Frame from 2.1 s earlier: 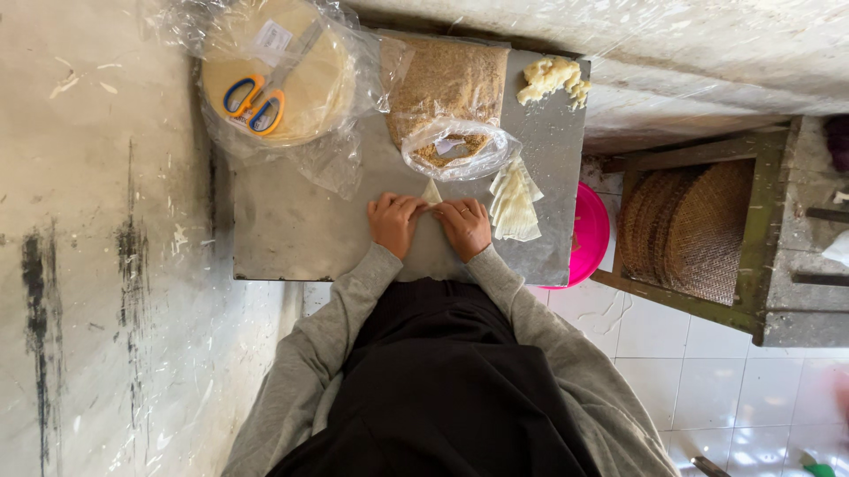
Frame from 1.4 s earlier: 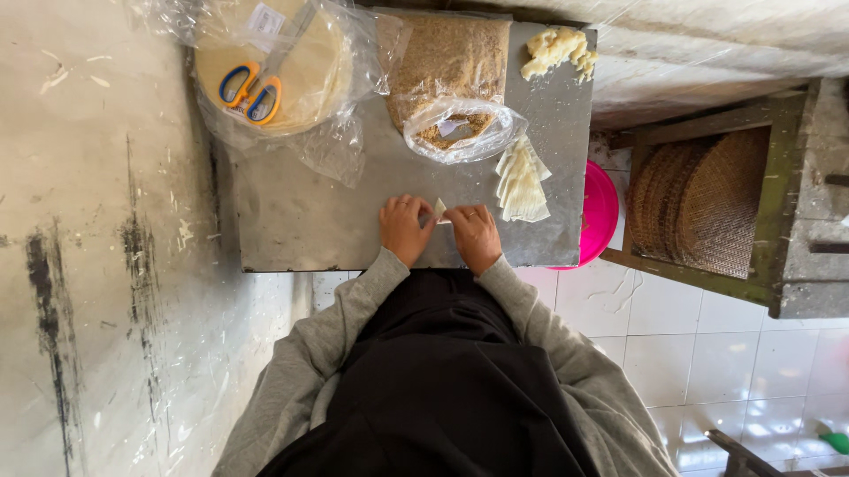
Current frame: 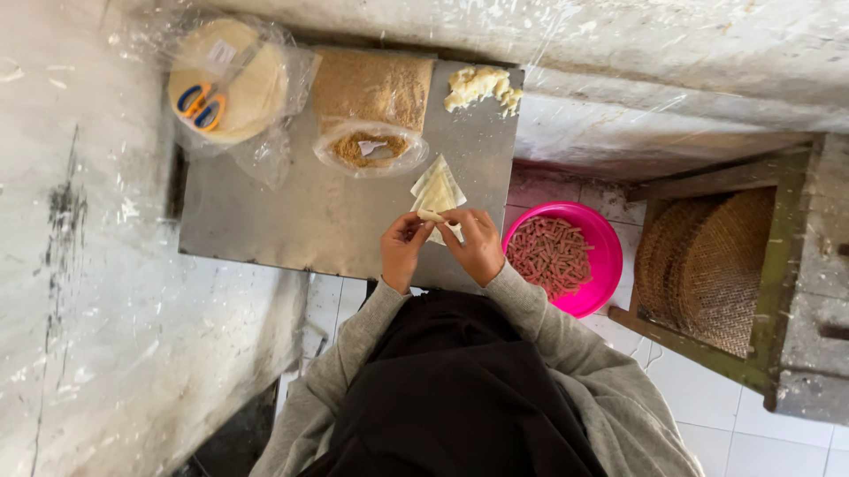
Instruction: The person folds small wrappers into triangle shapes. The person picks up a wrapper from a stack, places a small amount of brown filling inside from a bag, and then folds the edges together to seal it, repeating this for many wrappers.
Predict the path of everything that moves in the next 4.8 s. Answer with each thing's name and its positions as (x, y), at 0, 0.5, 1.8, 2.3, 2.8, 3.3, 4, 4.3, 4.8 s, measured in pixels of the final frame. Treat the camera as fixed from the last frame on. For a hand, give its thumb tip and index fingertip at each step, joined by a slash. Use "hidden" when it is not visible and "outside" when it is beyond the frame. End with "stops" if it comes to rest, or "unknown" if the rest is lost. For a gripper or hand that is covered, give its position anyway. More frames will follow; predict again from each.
small triangular pastry wrapper: (431, 217) (579, 270) hidden hidden hidden hidden hidden hidden hidden
small triangular pastry wrapper: hidden (443, 209) (358, 205) (360, 204) (354, 203) stops
small white plastic spoon: (371, 146) (371, 146) (369, 137) (378, 143) (378, 157) (352, 204) (365, 142) (365, 139) (360, 152)
left hand: (430, 224)/(426, 211) (433, 227)/(417, 225) (344, 207)/(335, 204) (346, 208)/(338, 204) (339, 206)/(334, 201) (329, 203)/(328, 200) (338, 218)/(328, 194) (337, 222)/(334, 204) (336, 219)/(338, 208)
right hand: (442, 227)/(446, 215) (582, 253)/(596, 244) (370, 140)/(371, 138) (366, 142)/(367, 141) (361, 156)/(360, 152) (352, 207)/(348, 206) (368, 152)/(368, 147) (367, 142)/(370, 139) (359, 214)/(364, 206)

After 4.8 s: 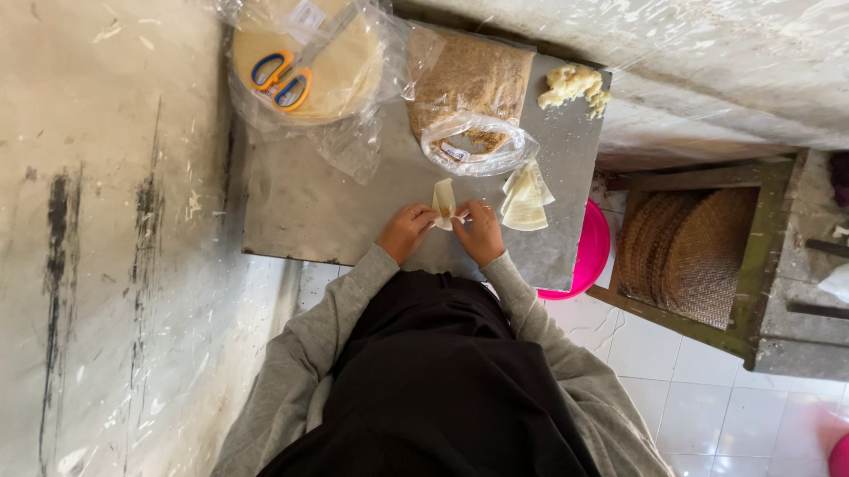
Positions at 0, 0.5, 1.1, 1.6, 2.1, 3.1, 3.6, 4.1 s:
small triangular pastry wrapper: (443, 207) (442, 202) (443, 198) (440, 197) (436, 201) (439, 221) (447, 207) (510, 206)
left hand: (431, 225)/(436, 214) (433, 217)/(434, 211) (433, 215)/(435, 209) (433, 204)/(427, 200) (433, 212)/(428, 210) (400, 223)/(387, 209) (431, 209)/(417, 198) (510, 212)/(506, 201)
right hand: (452, 220)/(459, 212) (445, 228)/(449, 211) (448, 215)/(447, 207) (444, 206)/(449, 200) (442, 213)/(443, 208) (466, 228)/(451, 200) (457, 215)/(450, 188) (541, 204)/(547, 180)

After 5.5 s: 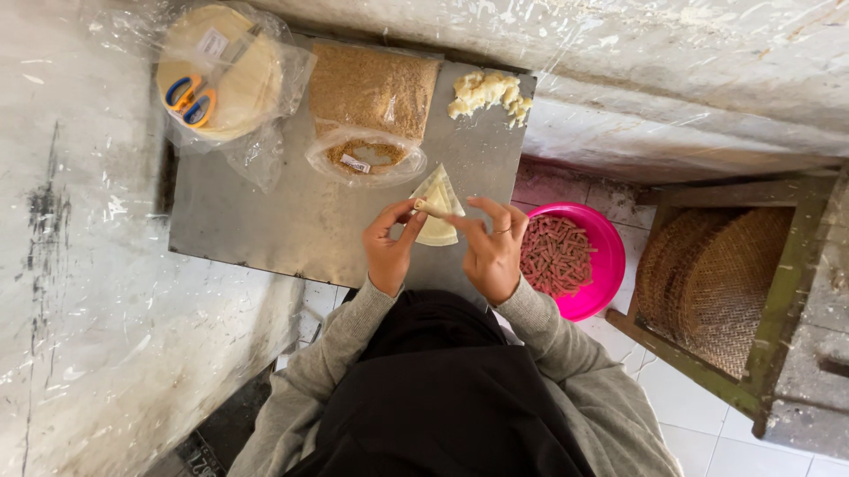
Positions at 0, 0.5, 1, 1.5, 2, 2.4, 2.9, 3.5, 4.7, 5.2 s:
small triangular pastry wrapper: (432, 211) (420, 216) (390, 210) (386, 211) (501, 235) hidden hidden hidden hidden hidden
small triangular pastry wrapper: hidden hidden hidden hidden hidden (443, 214) (438, 218) (362, 221) stops
small white plastic spoon: (356, 163) (356, 163) (356, 163) (356, 163) (356, 163) (356, 163) (356, 163) (356, 163) (387, 170) (377, 210)
left hand: (422, 215)/(419, 200) (414, 223)/(412, 210) (383, 215)/(381, 203) (382, 218)/(380, 206) (435, 230)/(422, 221) (428, 236)/(418, 231) (421, 228)/(415, 226) (342, 226)/(335, 225) (348, 227)/(339, 220) (342, 224)/(336, 215)
right hand: (482, 231)/(449, 212) (454, 227)/(426, 208) (433, 229)/(400, 203) (395, 227)/(394, 209) (500, 254)/(505, 254) (576, 271)/(588, 266) (461, 218)/(466, 202) (367, 173)/(370, 162) (379, 167)/(380, 162) (378, 212)/(379, 208)

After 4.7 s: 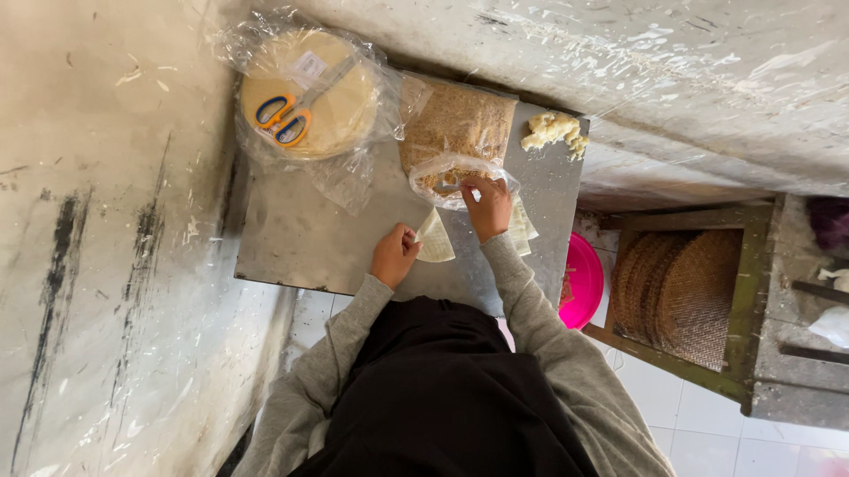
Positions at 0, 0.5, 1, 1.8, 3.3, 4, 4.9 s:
small white plastic spoon: (466, 191) (463, 229) (464, 212) (465, 189) (470, 176) stops
left hand: (421, 244)/(411, 237) (419, 242)/(413, 232) (416, 241)/(412, 229) (425, 262)/(423, 240) (419, 242)/(424, 236) (425, 233)/(419, 232) (424, 247)/(411, 231)
right hand: (463, 187)/(464, 183) (468, 230)/(469, 227) (446, 248)/(449, 251) (471, 194)/(474, 173) (445, 244)/(438, 236) (442, 238)/(439, 233) (449, 275)/(438, 249)

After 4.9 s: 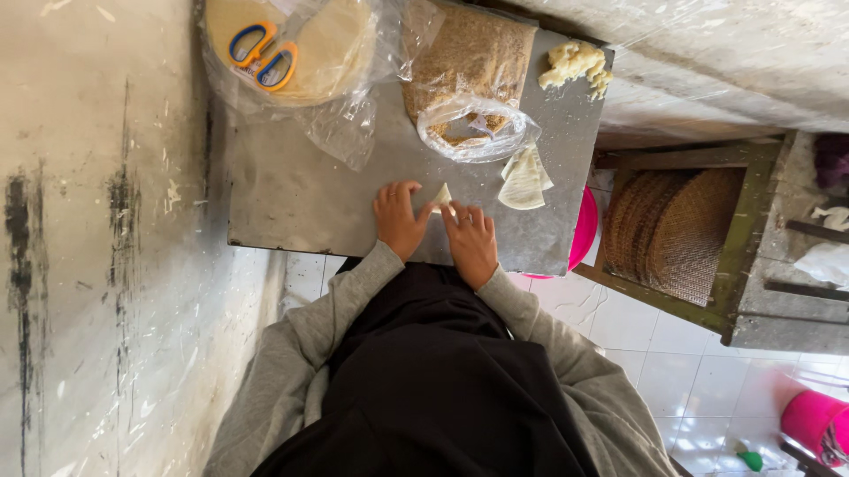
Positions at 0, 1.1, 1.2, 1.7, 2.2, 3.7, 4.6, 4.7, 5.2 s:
small triangular pastry wrapper: (442, 200) (584, 211) (620, 235) hidden hidden hidden hidden hidden hidden
small triangular pastry wrapper: hidden (540, 183) (540, 183) (546, 187) (465, 196) (464, 187) stops
small white plastic spoon: (478, 123) (478, 123) (478, 123) (478, 123) (474, 119) (485, 158) (492, 187) (495, 185) (500, 178)
left hand: (431, 203)/(417, 186) (511, 201)/(495, 190) (528, 199)/(509, 189) (524, 202)/(519, 194) (442, 206)/(438, 197) (444, 204)/(432, 170) (447, 211)/(442, 198) (450, 213)/(446, 198) (450, 220)/(447, 197)
right hand: (457, 233)/(447, 205) (592, 224)/(601, 211) (630, 241)/(632, 233) (612, 179)/(612, 170) (509, 134)/(508, 128) (497, 167)/(500, 161) (508, 188)/(502, 179) (512, 185)/(508, 173) (482, 208)/(493, 201)

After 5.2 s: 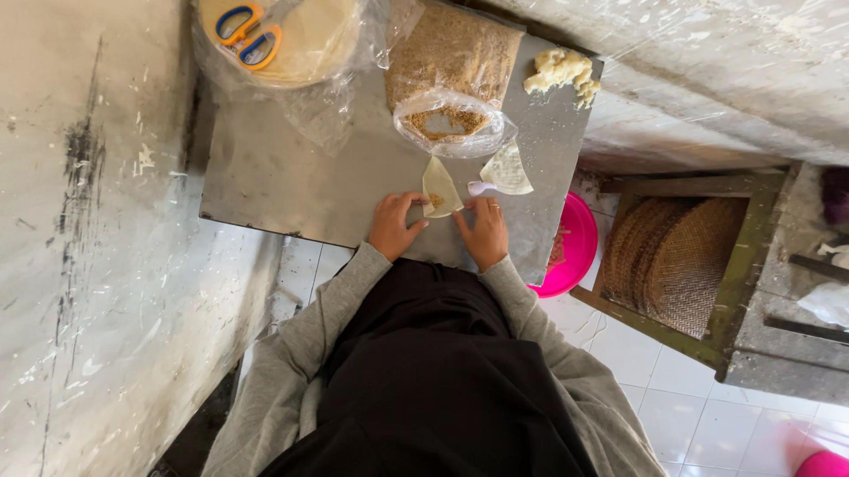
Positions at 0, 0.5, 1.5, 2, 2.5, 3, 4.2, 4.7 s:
small triangular pastry wrapper: (439, 191) (435, 185) (433, 181) (434, 178) (432, 177) (428, 206) (511, 215) (632, 293)
left hand: (426, 223)/(424, 201) (426, 210)/(425, 205) (424, 199)/(418, 194) (426, 191)/(420, 187) (426, 190)/(421, 187) (421, 215)/(411, 196) (444, 206)/(432, 191) (507, 178)/(499, 177)
right hand: (459, 213)/(469, 206) (439, 218)/(439, 203) (439, 201)/(438, 195) (441, 196)/(440, 190) (438, 193)/(437, 188) (441, 232)/(431, 216) (516, 228)/(518, 209) (570, 242)/(570, 227)

